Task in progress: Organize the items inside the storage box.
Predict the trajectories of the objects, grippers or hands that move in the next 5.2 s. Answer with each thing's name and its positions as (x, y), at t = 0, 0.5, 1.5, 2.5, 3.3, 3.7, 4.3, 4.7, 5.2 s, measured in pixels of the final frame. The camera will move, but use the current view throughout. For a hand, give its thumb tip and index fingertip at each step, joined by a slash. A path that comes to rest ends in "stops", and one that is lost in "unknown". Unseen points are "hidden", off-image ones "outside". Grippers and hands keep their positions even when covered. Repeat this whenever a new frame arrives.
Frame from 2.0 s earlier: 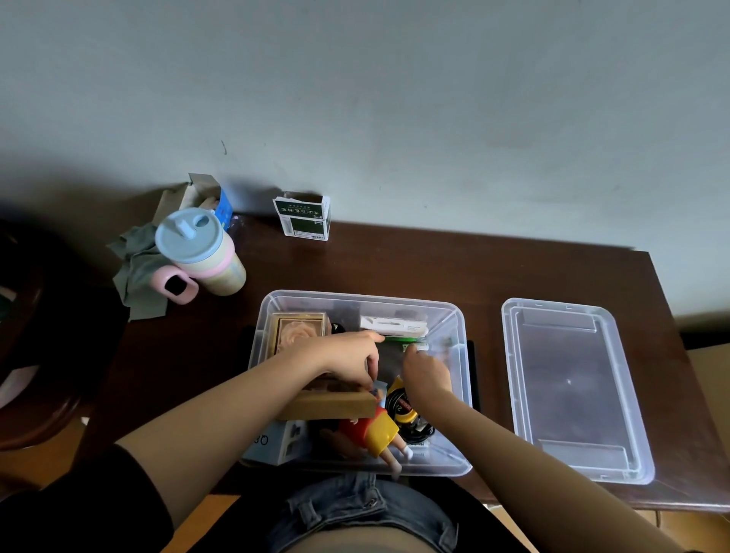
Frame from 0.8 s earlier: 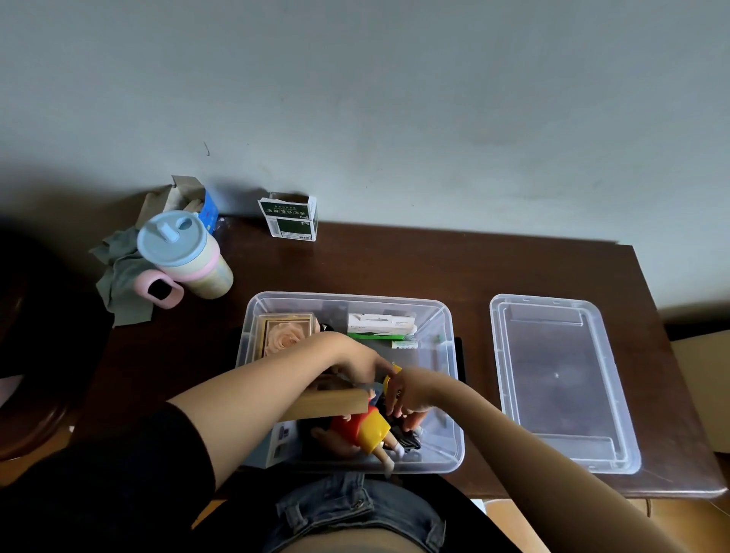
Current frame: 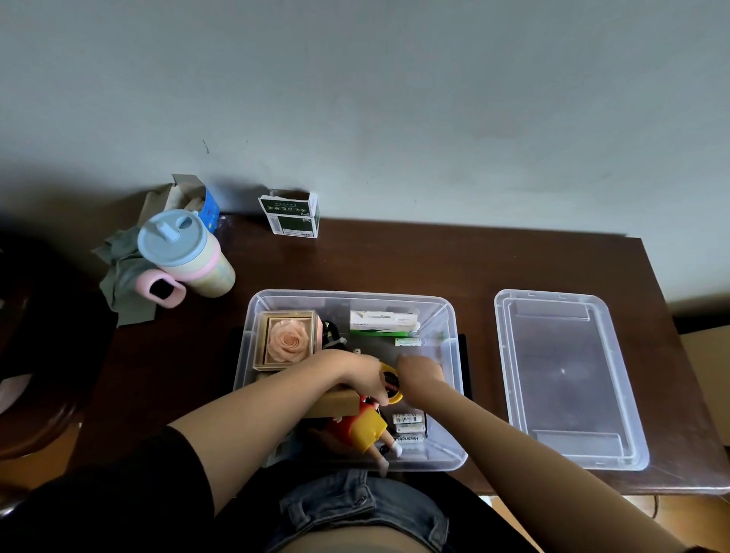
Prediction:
white batteries: (408, 423) (409, 429) hidden (378, 346) hidden hidden (408, 340) stops
left hand: (388, 400)/(378, 409) (394, 405)/(374, 406) (389, 398)/(372, 403) (388, 403)/(371, 403) (386, 399)/(368, 399) (387, 399)/(366, 401) (387, 402)/(372, 410) (387, 402)/(369, 412) (386, 399)/(361, 399)
right hand: (408, 383)/(404, 367) (408, 405)/(399, 394) (414, 357)/(406, 348) (379, 350)/(391, 356) (411, 365)/(405, 362) (401, 367)/(402, 367) (352, 357)/(345, 354) (359, 356)/(363, 358) (382, 340)/(374, 339)

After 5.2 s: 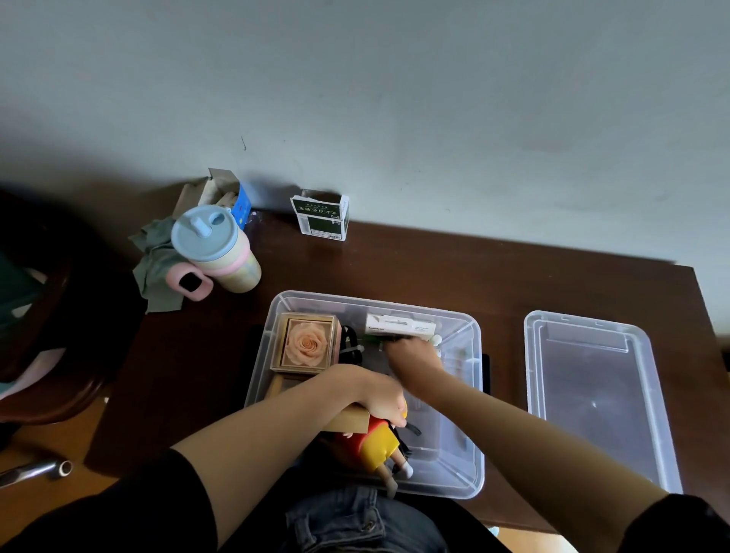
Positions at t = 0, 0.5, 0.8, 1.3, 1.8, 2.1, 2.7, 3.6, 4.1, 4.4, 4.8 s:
yellow and black tape measure: hidden hidden hidden (401, 400) (398, 382) (402, 368) (399, 360) (404, 391) (399, 391) (382, 328) (378, 320)
coiled black cable: (401, 439) (402, 440) (401, 441) (403, 438) (407, 430) (404, 421) (402, 412) (405, 413) (402, 409) (383, 351) (374, 339)
left hand: (403, 415)/(377, 412) (405, 416)/(388, 427) (404, 418)/(387, 428) (403, 416)/(388, 422) (385, 407)/(393, 421) (384, 411)/(394, 410) (392, 396)/(386, 365) (397, 413)/(415, 396) (393, 405)/(408, 392) (382, 350)/(389, 326) (366, 333)/(375, 310)
right hand: (403, 352)/(395, 350) (410, 365)/(414, 361) (434, 394)/(428, 375) (402, 421)/(397, 382) (384, 414)/(405, 391) (392, 395)/(405, 377) (392, 385)/(391, 377) (396, 357)/(382, 356) (372, 356)/(360, 353) (367, 374)/(366, 364) (374, 379)/(370, 378)

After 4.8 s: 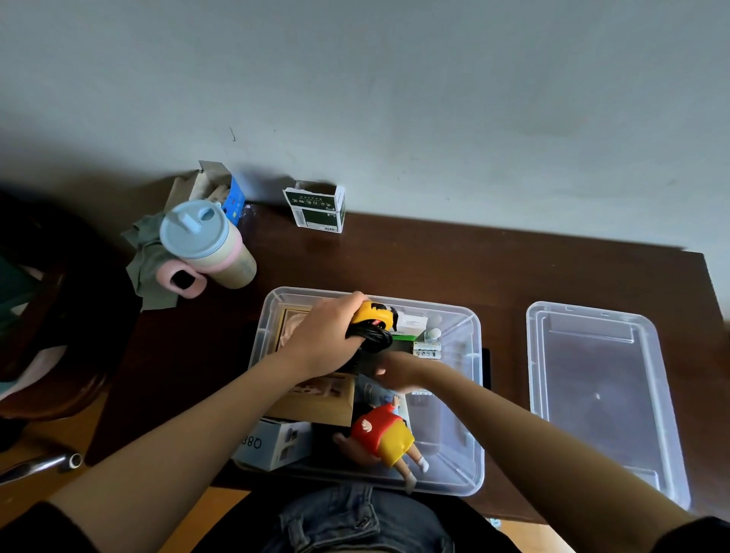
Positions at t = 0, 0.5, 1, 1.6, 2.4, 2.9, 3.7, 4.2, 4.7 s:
cartoon boy doll in red shirt and yellow shorts: (375, 432) (375, 432) (375, 432) (380, 465) (398, 363) (398, 361) (430, 359) stops
yellow and black tape measure: (375, 316) (385, 350) (383, 360) stops
coiled black cable: (371, 336) (372, 356) (362, 367) (362, 367) (362, 367) (362, 367) hidden hidden hidden
wooden picture frame: (316, 398) (316, 398) (328, 414) (320, 418) (314, 416) (303, 430) (317, 333) (314, 341) (313, 338)
green and blue panda package: hidden hidden hidden hidden (328, 438) (328, 438) (332, 419) (342, 414) (378, 421)
left hand: (363, 330)/(371, 306) (365, 342)/(379, 327) (339, 403)/(371, 385) (354, 394)/(366, 367) (339, 392)/(352, 366) (329, 391)/(338, 377) (298, 303)/(292, 292) (302, 303)/(297, 283) (299, 300)/(294, 281)
right hand: (372, 375)/(369, 374) (365, 387)/(376, 377) (380, 385)/(392, 383) (380, 445)/(404, 424) (422, 387)/(407, 381) (429, 365)/(439, 385) (331, 400)/(346, 360) (349, 430)/(357, 389) (410, 407)/(407, 366)

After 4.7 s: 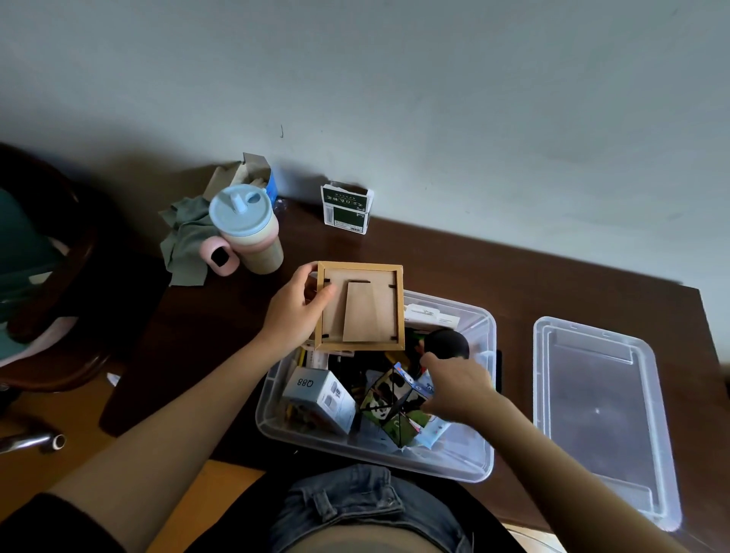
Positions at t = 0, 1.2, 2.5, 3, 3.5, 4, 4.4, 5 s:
cartoon boy doll in red shirt and yellow shorts: (446, 347) (446, 347) (446, 347) (446, 347) (446, 347) (446, 347) (457, 354) (449, 375)
wooden picture frame: (359, 307) (362, 299) (366, 308) (366, 308) (349, 322) (369, 331) (349, 409) (349, 409)
light blue Q88 carton: (319, 398) (319, 398) (319, 398) (319, 398) (313, 398) (325, 414) stops
light blue wet wipes pack: (429, 432) (429, 432) (365, 426) (439, 415) stops
green and blue panda package: (396, 404) (391, 429) (424, 452) stops
white batteries: hidden hidden hidden hidden (367, 403) (410, 388) (469, 380) (489, 362)
left hand: (333, 284)/(328, 267) (334, 282)/(323, 258) (337, 292)/(332, 270) (338, 293)/(333, 271) (324, 295)/(327, 274) (349, 294)/(364, 273) (450, 363)/(459, 339) (446, 404)/(464, 355)
right hand: (425, 396)/(423, 359) (358, 421)/(372, 396) (357, 398)/(363, 391) (359, 408)/(355, 392) (353, 405)/(356, 399) (397, 390)/(398, 399) (463, 373)/(465, 385) (484, 356)/(488, 367)

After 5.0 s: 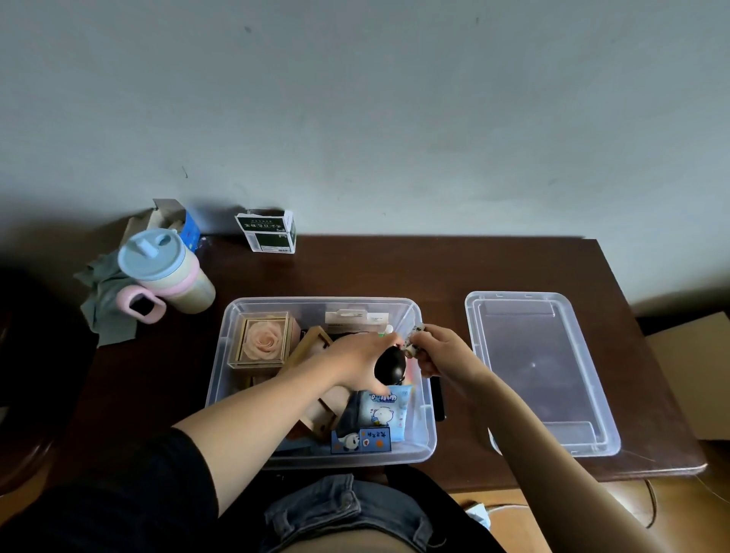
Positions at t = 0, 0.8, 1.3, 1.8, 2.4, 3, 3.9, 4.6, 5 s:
cartoon boy doll in red shirt and yellow shorts: (389, 365) (329, 363) (327, 367) (327, 402) (323, 416) (328, 418) (322, 427) (324, 415) (335, 397)
left hand: (389, 392)/(399, 343) (331, 394)/(354, 344) (326, 398)/(351, 351) (365, 394)/(357, 399) (364, 398)/(351, 413) (378, 405)/(364, 409) (347, 395)/(349, 399) (331, 360)/(344, 359) (245, 342)/(245, 316)
right hand: (410, 339)/(413, 347) (390, 389)/(389, 377) (384, 400)/(396, 404) (387, 404)/(373, 387) (391, 387)/(381, 385) (390, 392)/(382, 385) (389, 396)/(381, 395) (344, 383)/(348, 403) (313, 359)/(332, 351)

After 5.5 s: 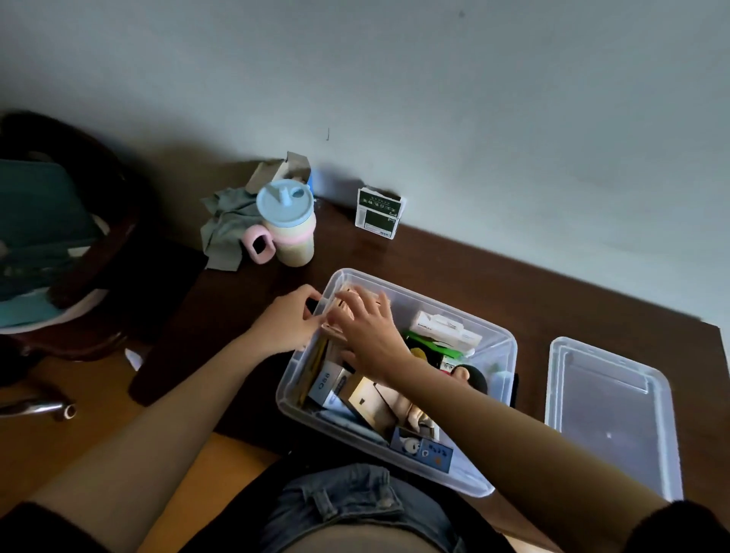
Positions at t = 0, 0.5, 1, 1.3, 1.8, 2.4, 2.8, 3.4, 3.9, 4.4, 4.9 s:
cartoon boy doll in red shirt and yellow shorts: (462, 380) (462, 380) (462, 380) (462, 380) (462, 380) (462, 380) (462, 380) (462, 380) (462, 380) (439, 391) (390, 349)
clear box with a pink rose: (346, 314) (377, 337) (367, 351) stops
black and copper batteries: hidden hidden hidden hidden hidden hidden hidden (346, 295) (405, 342) (369, 331) (335, 286)
left hand: (328, 316)/(325, 302) (318, 320)/(321, 299) (319, 319)/(321, 308) (319, 318)/(322, 306) (318, 317)/(320, 307) (318, 317)/(320, 305) (317, 317)/(320, 306) (343, 273)/(358, 284) (433, 320)/(430, 330) (396, 313)/(397, 317) (354, 257)/(356, 255)
right hand: (336, 346)/(329, 309) (374, 350)/(386, 300) (347, 330)/(339, 328) (347, 321)/(347, 315) (350, 326)/(350, 320) (349, 334)/(347, 331) (346, 326)/(344, 329) (336, 312)/(337, 319) (413, 320)/(411, 310) (450, 410)/(445, 373) (397, 368)/(395, 329)

